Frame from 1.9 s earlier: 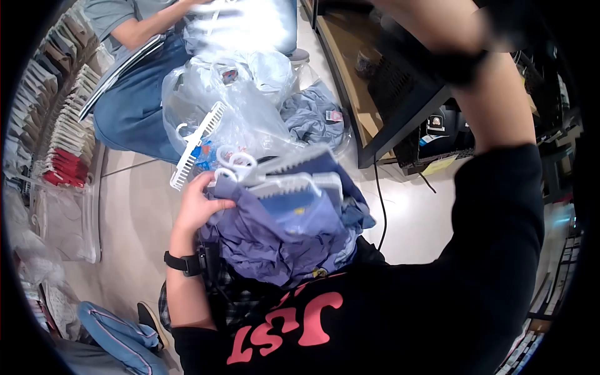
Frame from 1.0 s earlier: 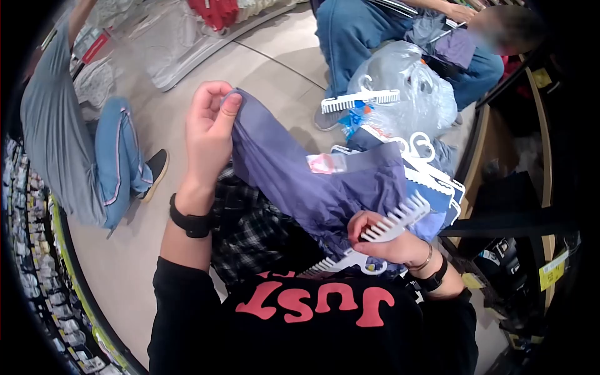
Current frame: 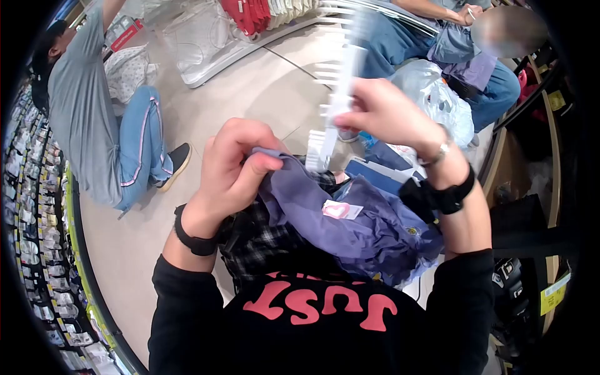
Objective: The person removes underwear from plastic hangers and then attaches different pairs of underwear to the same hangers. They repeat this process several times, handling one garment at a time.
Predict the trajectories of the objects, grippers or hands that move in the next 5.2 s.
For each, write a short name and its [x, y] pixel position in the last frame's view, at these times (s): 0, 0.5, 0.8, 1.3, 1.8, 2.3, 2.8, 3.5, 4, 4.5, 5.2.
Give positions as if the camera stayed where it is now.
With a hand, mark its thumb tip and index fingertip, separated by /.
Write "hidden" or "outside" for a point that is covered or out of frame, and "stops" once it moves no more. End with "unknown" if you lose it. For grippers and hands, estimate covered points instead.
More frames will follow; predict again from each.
purple underwear: [342, 216] [172, 118] [101, 126] [131, 212] [114, 232] [156, 235] [153, 238] [146, 245] [178, 238] [277, 243] [266, 209]
white plastic hanger: [342, 94] [258, 91] [240, 77] [264, 85] [277, 84] [289, 71] [287, 73] [298, 64] [275, 66] [285, 113] [376, 129]
left hand: [276, 159]/[266, 143] outside unknown
right hand: [344, 123]/[341, 106] [272, 128]/[277, 117] [247, 127]/[240, 111] [277, 65]/[253, 52] [305, 47]/[277, 27] [318, 44]/[292, 21] [313, 50]/[287, 28] [319, 42]/[304, 21] [302, 44]/[318, 16] [273, 151]/[254, 154] [298, 191]/[286, 214]

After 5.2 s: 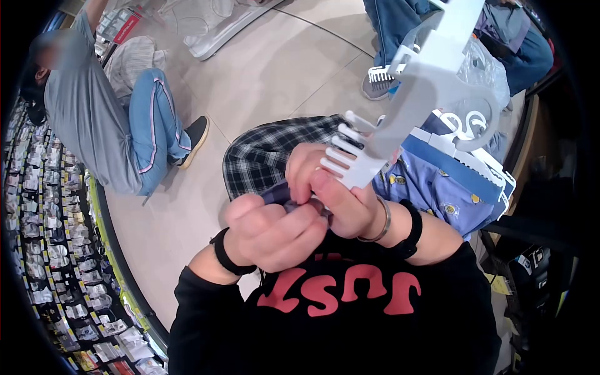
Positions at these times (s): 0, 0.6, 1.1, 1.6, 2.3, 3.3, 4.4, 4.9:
purple underwear: [279, 194] [312, 200] [319, 201] [310, 202] [291, 191] [286, 190] [281, 195] [308, 191]
white plastic hanger: [422, 84] [393, 81] [415, 74] [257, 69] [200, 130] [177, 164] [211, 166] [271, 168]
left hand: [304, 219]/[318, 218] [285, 192]/[293, 180] [294, 184]/[300, 174] [311, 191]/[287, 139] [280, 208]/[276, 204] [270, 231]/[271, 235] [269, 237]/[266, 238] [297, 220]/[299, 214]
right hand: [318, 173]/[306, 200] [316, 140]/[302, 154] [318, 136]/[303, 152] [276, 148]/[293, 166] [287, 211]/[288, 194] [289, 219]/[287, 208] [296, 228]/[287, 225] [310, 234]/[309, 230]

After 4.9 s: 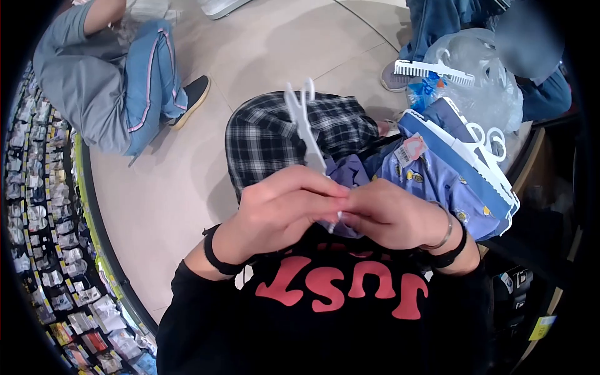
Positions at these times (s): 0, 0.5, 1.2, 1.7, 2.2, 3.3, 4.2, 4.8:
purple underwear: [347, 175] [371, 221] [350, 191] [349, 187] [351, 186] [364, 197] [410, 191] [388, 176]
white plastic hanger: [309, 141] [373, 194] [358, 177] [358, 177] [364, 178] [368, 186] [499, 82] [445, 59]
left hand: [330, 207]/[339, 202] [376, 207]/[382, 196] [355, 181]/[361, 168] [351, 188]/[349, 172] [353, 178]/[352, 167] [355, 194]/[346, 191] [405, 185]/[416, 169] [392, 147]/[386, 141]
right hand: [341, 225]/[339, 220] [377, 218]/[375, 218] [367, 209]/[378, 198] [367, 197]/[359, 163] [369, 185]/[367, 163] [366, 208]/[376, 193] [417, 205]/[433, 200] [412, 153]/[418, 121]

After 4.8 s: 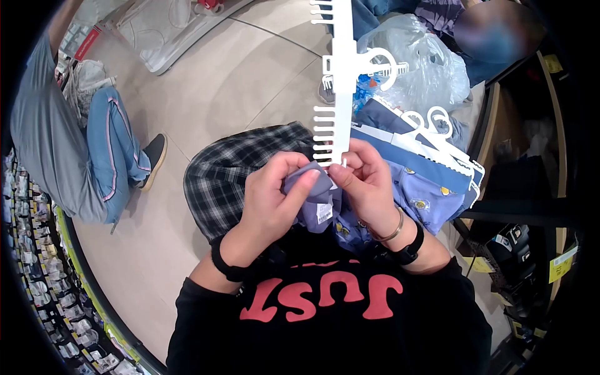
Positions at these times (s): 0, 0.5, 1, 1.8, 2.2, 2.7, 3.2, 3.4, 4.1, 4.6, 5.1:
purple underwear: [314, 197] [311, 199] [317, 204] [259, 201] [223, 184] [386, 133] [480, 133] [479, 125] [297, 60] [241, 180] [239, 190]
white plastic hanger: [343, 67] [348, 74] [286, 88] [202, 58] [76, 65] outside [319, 64] [318, 83] outside [205, 193] [202, 193]
left hand: [309, 171]/[304, 165] [303, 171]/[301, 169] [324, 174]/[321, 165] [226, 69]/[232, 25] unknown
right hand: [332, 168]/[332, 137] [336, 172]/[333, 144] [329, 175]/[322, 145] [291, 229]/[282, 203] [301, 215]/[307, 203] unknown

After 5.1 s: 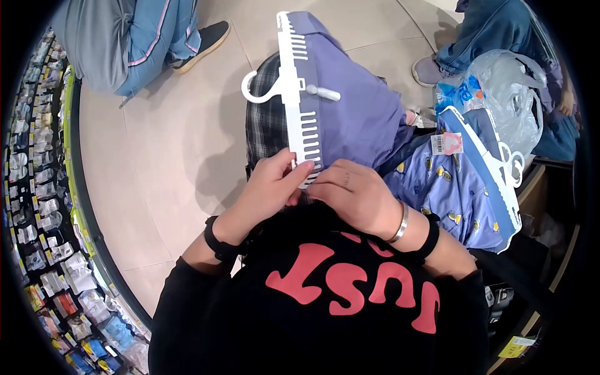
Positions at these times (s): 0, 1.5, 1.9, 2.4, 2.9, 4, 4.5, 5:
purple underwear: [349, 112] [357, 114] [360, 112] [365, 109] [371, 109] [382, 113] [404, 123] [399, 127]
white plastic hanger: [291, 92] [302, 89] [305, 84] [316, 78] [322, 78] [346, 84] [376, 110] [374, 112]
left hand: [310, 164]/[309, 171] [312, 161]/[320, 165] [320, 152]/[324, 156] [320, 174]/[321, 154] [319, 168]/[324, 167] [333, 168]/[335, 168] [327, 157]/[332, 160] [357, 148]/[355, 164]
right hand: [326, 200]/[318, 191] [347, 188]/[336, 182] [346, 183]/[337, 176] [359, 178]/[349, 173] [357, 178]/[355, 172] [363, 178]/[367, 172] [354, 175]/[357, 167] [351, 204]/[345, 196]

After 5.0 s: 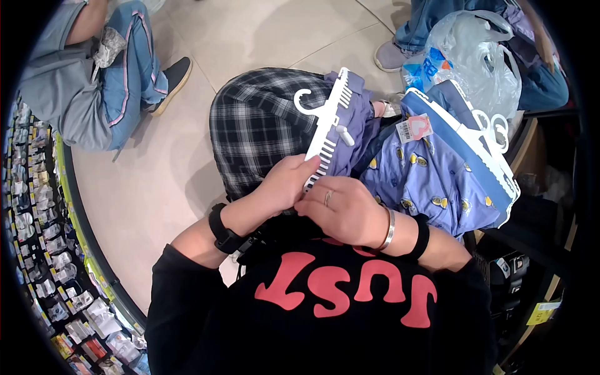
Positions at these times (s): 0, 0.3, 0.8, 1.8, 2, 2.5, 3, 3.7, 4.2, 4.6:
purple underwear: [352, 127] [346, 118] [342, 116] [356, 119] [371, 92] [433, 84] [439, 242] [422, 185] stops
white plastic hanger: [327, 117] [318, 99] [311, 97] [356, 104] [353, 83] [489, 31] [554, 265] [474, 134] [475, 147] [475, 147]
left hand: [317, 157]/[321, 172] [312, 153]/[315, 165] [311, 161]/[321, 158] [335, 183]/[338, 167] [344, 175]/[342, 152] [456, 151]/outside [403, 273]/[443, 188] [391, 156]/[379, 113] [417, 137]/[419, 131] [392, 122]/[394, 117]
right hand: [315, 214]/[305, 209] [317, 195]/[316, 183] [333, 161]/[332, 163] [335, 162]/[327, 154] [339, 146]/[341, 129] [545, 78]/[521, 32] unknown

